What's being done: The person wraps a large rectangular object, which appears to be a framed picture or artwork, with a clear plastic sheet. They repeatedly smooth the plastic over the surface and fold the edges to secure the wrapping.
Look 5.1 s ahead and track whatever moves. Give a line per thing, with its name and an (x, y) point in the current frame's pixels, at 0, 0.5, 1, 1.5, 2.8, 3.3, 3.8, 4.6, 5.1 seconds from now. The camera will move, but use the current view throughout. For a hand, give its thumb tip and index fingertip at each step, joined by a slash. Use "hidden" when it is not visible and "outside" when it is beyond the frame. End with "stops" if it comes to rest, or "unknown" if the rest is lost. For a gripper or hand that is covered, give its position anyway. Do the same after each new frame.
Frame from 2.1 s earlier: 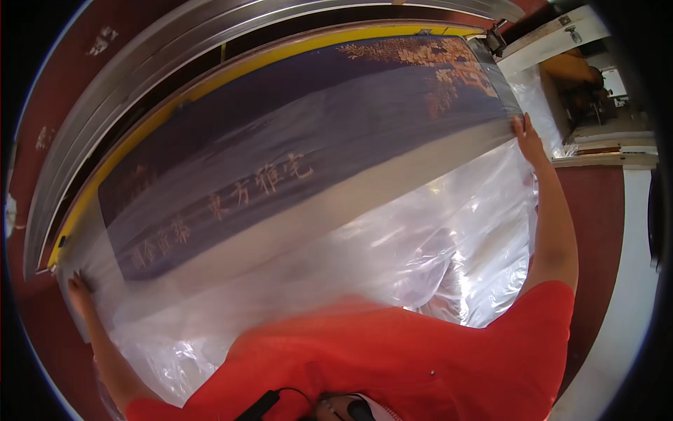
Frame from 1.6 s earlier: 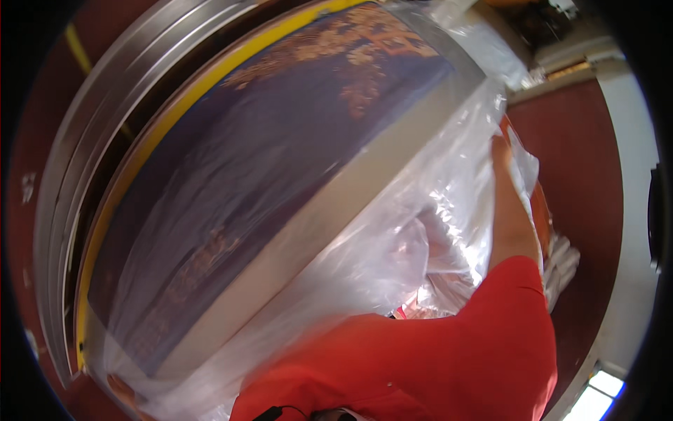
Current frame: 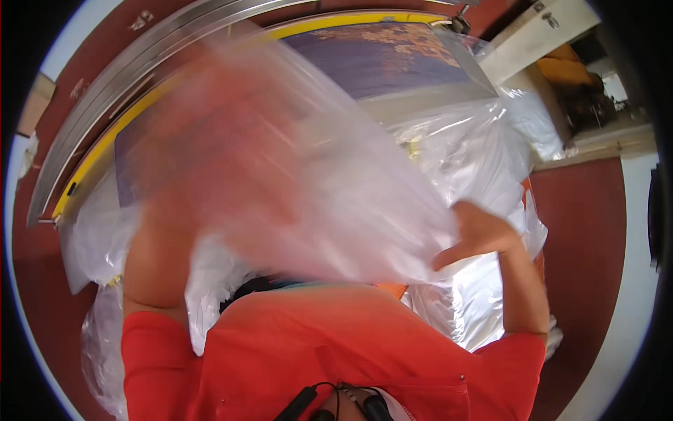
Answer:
large clear plastic sheet: (316, 179) (328, 155) (221, 196) (191, 233) (186, 220) (223, 199) (224, 202) (232, 173) (227, 176)
left hand: (314, 189)/(359, 143) (91, 54)/(86, 49) (61, 235)/(59, 220) (96, 222)/(87, 209) (83, 225)/(81, 226) (73, 242)/(72, 246) (59, 275)/(60, 268) (74, 170)/(74, 186) (71, 189)/(75, 197)
right hand: (436, 262)/(432, 232) (611, 152)/(620, 138) (337, 78)/(339, 54) (344, 80)/(340, 54) (350, 79)/(347, 54) (328, 78)/(331, 47) (284, 61)/(289, 56) (329, 15)/(343, 22) (342, 13)/(349, 20)

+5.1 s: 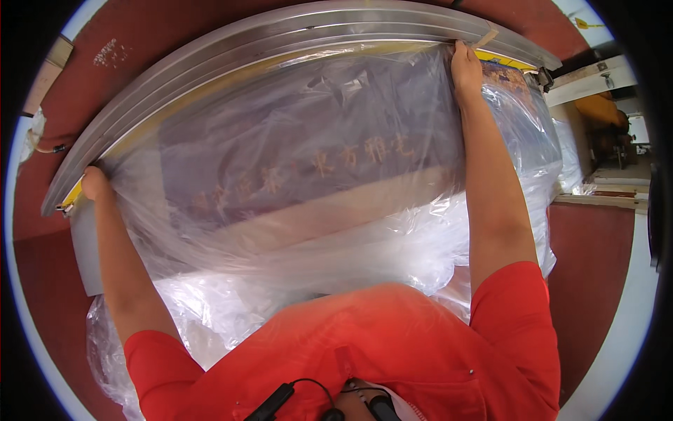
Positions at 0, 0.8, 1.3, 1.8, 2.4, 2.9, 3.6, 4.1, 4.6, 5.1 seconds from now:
large clear plastic sheet: (305, 189) (307, 214) (329, 218) (303, 232) (289, 211) (279, 193) (261, 203) (273, 218) (342, 262) (326, 216)
left hand: (88, 168)/(93, 176) (117, 148)/(116, 138) (135, 211)/(132, 220) (105, 255)/(105, 264) (68, 237)/(72, 230) (102, 145)/(108, 155) (98, 175)/(107, 178) (92, 280)/(96, 284) (63, 198)/(71, 172) (218, 91)/(219, 94)
right hand: (460, 42)/(456, 47) (367, 71)/(368, 78) (398, 141)/(411, 107) (413, 105)/(424, 81) (449, 62)/(445, 71) (456, 42)/(456, 53) (454, 37)/(449, 43) (326, 288)/(323, 263) (627, 132)/(634, 124) (357, 257)/(346, 252)

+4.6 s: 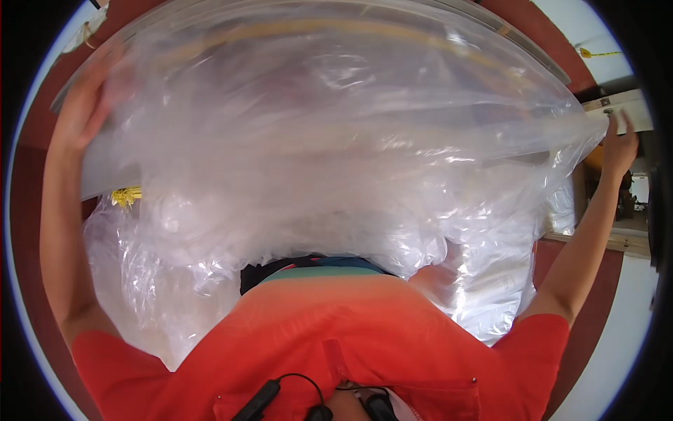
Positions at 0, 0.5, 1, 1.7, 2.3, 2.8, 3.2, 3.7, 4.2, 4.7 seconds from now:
large clear plastic sheet: (336, 147) (319, 160) (316, 177) (301, 191) (261, 188) (365, 168) (313, 152) (232, 194) (193, 203) (249, 196)
left hand: (100, 65)/(112, 55) (254, 33)/(253, 37) (225, 66)/(224, 59) (236, 136)/(230, 137) (123, 6)/outside (102, 120)/(96, 127) (85, 162)/(85, 164) (94, 141)/(95, 152) (94, 136)/(98, 139) (90, 145)/(89, 146)
right hand: (599, 110)/(608, 105) (347, 167)/(336, 175) (288, 184)/(285, 185) (336, 124)/(345, 95) (401, 224)/(388, 230) (600, 156)/(617, 142) (499, 101)/(505, 91) (435, 55)/(432, 47) (110, 222)/(126, 219) (621, 193)/(599, 144)

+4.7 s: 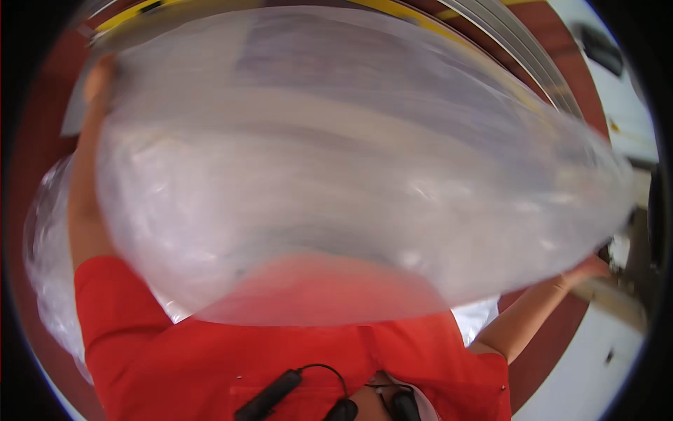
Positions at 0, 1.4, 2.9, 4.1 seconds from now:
large clear plastic sheet: (326, 174) (380, 157) (362, 119) (399, 151)
left hand: (109, 60)/(107, 60) (99, 73)/(92, 77) (120, 16)/(122, 25) (459, 54)/(442, 49)
right hand: (613, 273)/(611, 231) (524, 140)/(536, 132) (537, 106)/(534, 113) (491, 87)/(487, 86)

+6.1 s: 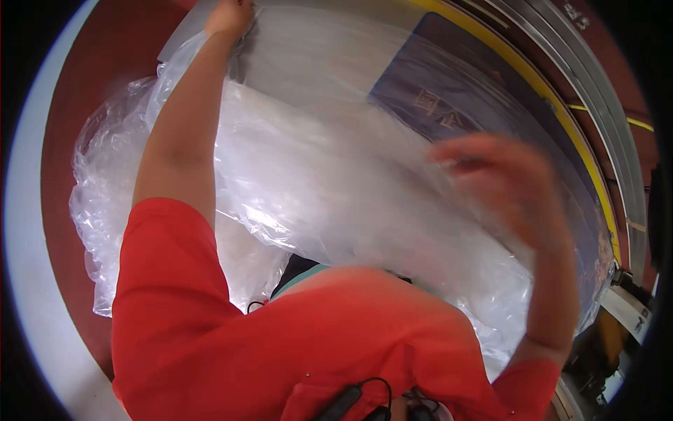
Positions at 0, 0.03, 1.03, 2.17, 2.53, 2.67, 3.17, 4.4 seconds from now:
large clear plastic sheet: (357, 179) (348, 182) (446, 262) (464, 229) (458, 226) (461, 229) (455, 206) (459, 176)
left hand: outside/(242, 1) outside/(244, 1) outside (220, 12)/(214, 13) (211, 19)/(206, 20) (203, 20)/(203, 19) outside outside
right hand: (520, 163)/(509, 133) (444, 179)/(430, 130) (566, 382)/(569, 372) (584, 263)/(596, 266) (583, 244)/(593, 240) (595, 238)/(595, 238) (601, 250)/(600, 254) (605, 217)/(600, 213)

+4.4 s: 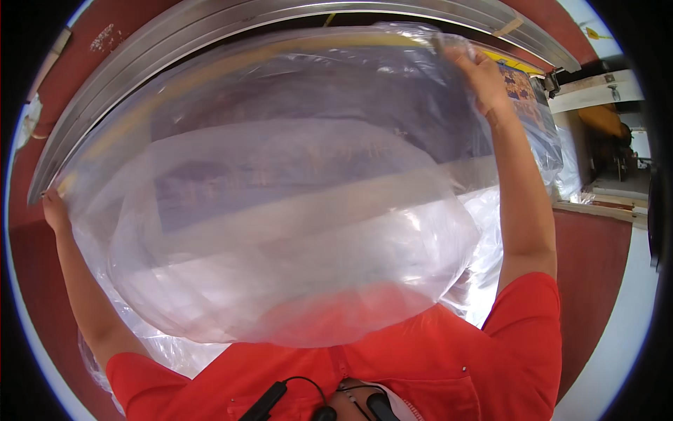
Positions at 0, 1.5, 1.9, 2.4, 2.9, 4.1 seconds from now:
large clear plastic sheet: (284, 189) (353, 209) (314, 230) (253, 248) (288, 252) (363, 250)
left hand: (57, 194)/(52, 192) (83, 187)/(80, 190) (88, 190)/(85, 190) (86, 200)/(85, 203) (90, 190)/(89, 191) (87, 185)/(83, 188)
right hand: (452, 55)/(448, 55) (609, 151)/(611, 137) (539, 144)/(548, 138) (273, 197)/(250, 177) (269, 263)/(261, 197) (599, 192)/(592, 188)

